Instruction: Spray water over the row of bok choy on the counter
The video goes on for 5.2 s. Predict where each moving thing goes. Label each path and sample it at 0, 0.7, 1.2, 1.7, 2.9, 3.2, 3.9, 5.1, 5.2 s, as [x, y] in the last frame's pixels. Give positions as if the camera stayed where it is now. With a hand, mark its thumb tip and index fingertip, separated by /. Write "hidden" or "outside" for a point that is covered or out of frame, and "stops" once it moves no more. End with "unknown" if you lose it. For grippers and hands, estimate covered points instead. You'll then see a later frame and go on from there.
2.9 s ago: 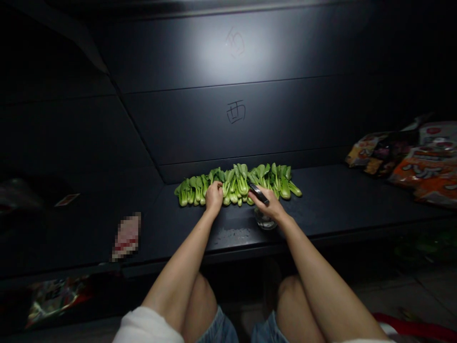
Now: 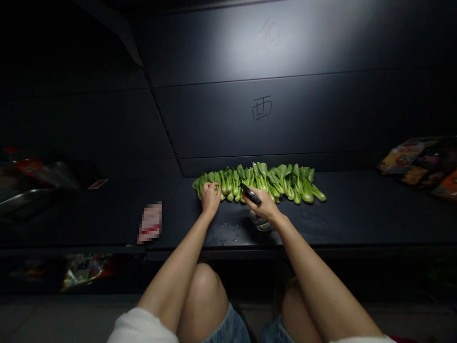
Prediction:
clear spray bottle with black trigger head: [258, 210] [248, 209] [243, 209] [238, 210] [235, 211] [234, 210] [236, 210] [242, 210] [243, 210]
left hand: [218, 188]/[219, 185] [216, 194]/[213, 189] [212, 194]/[210, 189] [201, 196]/[201, 190] [196, 196]/[195, 188] [194, 197]/[195, 193] [211, 198]/[210, 187] [218, 201]/[218, 189] [220, 200]/[221, 187]
right hand: [244, 196]/[246, 200] [233, 196]/[235, 200] [227, 196]/[229, 199] [222, 201]/[222, 201] [220, 201]/[219, 198] [219, 200]/[219, 199] [221, 198]/[222, 199] [228, 197]/[228, 199] [228, 197]/[230, 200]

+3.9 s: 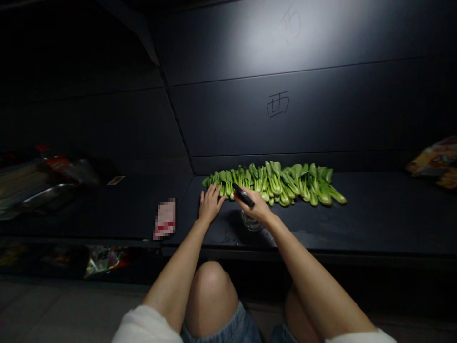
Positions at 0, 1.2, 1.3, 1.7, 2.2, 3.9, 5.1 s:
clear spray bottle with black trigger head: [250, 210] [256, 210] [257, 210] [261, 211] [266, 212] stops
left hand: [222, 197]/[221, 186] [229, 199]/[230, 187] [232, 199]/[232, 186] [239, 196]/[239, 187] [238, 192]/[238, 183] unknown
right hand: [235, 197]/[235, 198] [241, 196]/[242, 198] [242, 197]/[243, 200] [246, 195]/[247, 198] [251, 195]/[253, 199] [252, 195]/[254, 200] [247, 200]/[248, 202]

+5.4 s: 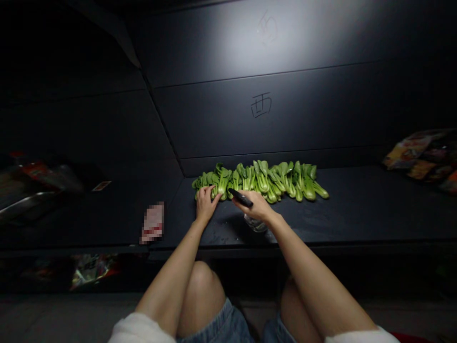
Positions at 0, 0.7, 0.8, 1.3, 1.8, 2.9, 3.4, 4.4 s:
clear spray bottle with black trigger head: [252, 212] [255, 212] [255, 210] [258, 209] [263, 208] [274, 207] stops
left hand: [218, 194]/[214, 186] [216, 191]/[216, 184] [217, 190]/[217, 183] [223, 193]/[222, 183] [230, 197]/[229, 185] [244, 194]/[242, 182] [247, 192]/[245, 184] [246, 196]/[243, 183]
right hand: [234, 201]/[235, 204] [237, 200]/[239, 202] [238, 198]/[239, 201] [242, 195]/[245, 199] [248, 192]/[250, 196] [261, 190]/[262, 194] [261, 191]/[262, 195] [265, 190]/[265, 194]

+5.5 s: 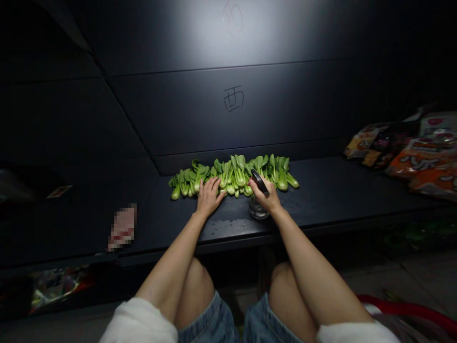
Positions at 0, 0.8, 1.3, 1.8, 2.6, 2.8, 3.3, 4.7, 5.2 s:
clear spray bottle with black trigger head: [259, 198] [267, 198] [273, 197] [278, 195] [264, 197] [260, 198] [250, 202] [264, 204] [256, 200]
left hand: [224, 192]/[221, 179] [228, 190]/[227, 177] [235, 191]/[235, 180] [237, 192]/[237, 181] [225, 190]/[224, 178] [221, 190]/[219, 178] [215, 191]/[213, 179] [211, 193]/[207, 181] [210, 193]/[206, 181]
right hand: [250, 181]/[250, 185] [261, 180]/[259, 181] [269, 177]/[267, 181] [277, 175]/[275, 181] [257, 178]/[257, 184] [250, 180]/[252, 186] [235, 187]/[239, 193] [250, 185]/[253, 191] [245, 201]/[238, 190]

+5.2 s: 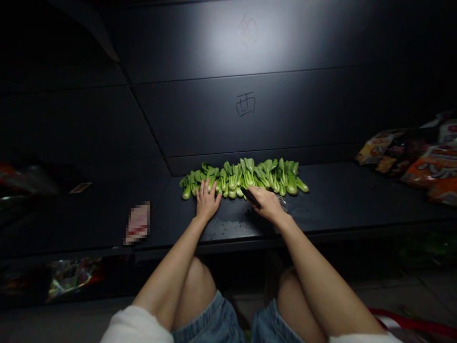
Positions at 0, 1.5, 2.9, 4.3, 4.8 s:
clear spray bottle with black trigger head: [266, 202] [246, 204] [238, 204] [233, 204] [231, 204]
left hand: [220, 194]/[216, 182] [209, 195]/[203, 184] [210, 195]/[206, 183] [194, 195]/[190, 187] [196, 196]/[193, 189]
right hand: [255, 203]/[247, 192] [234, 205]/[231, 196] [225, 204]/[223, 198] [220, 206]/[219, 199] [218, 205]/[216, 199]

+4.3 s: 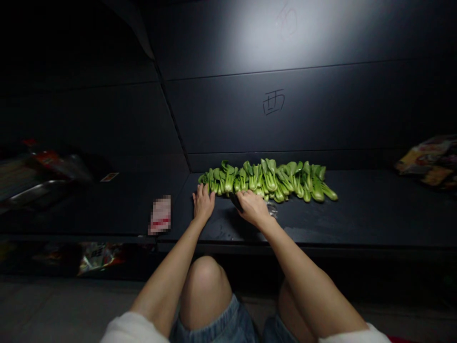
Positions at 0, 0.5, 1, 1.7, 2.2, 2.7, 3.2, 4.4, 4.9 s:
clear spray bottle with black trigger head: [254, 206] [252, 205] [246, 205] [244, 205] [248, 205] [247, 206] [246, 206] [281, 205] [292, 206]
right hand: [241, 206]/[239, 199] [239, 205]/[236, 199] [232, 206]/[230, 198] [231, 206]/[229, 199] [235, 204]/[232, 197] [236, 207]/[231, 198] [235, 208]/[231, 200] [268, 203]/[265, 195] [277, 203]/[275, 194]

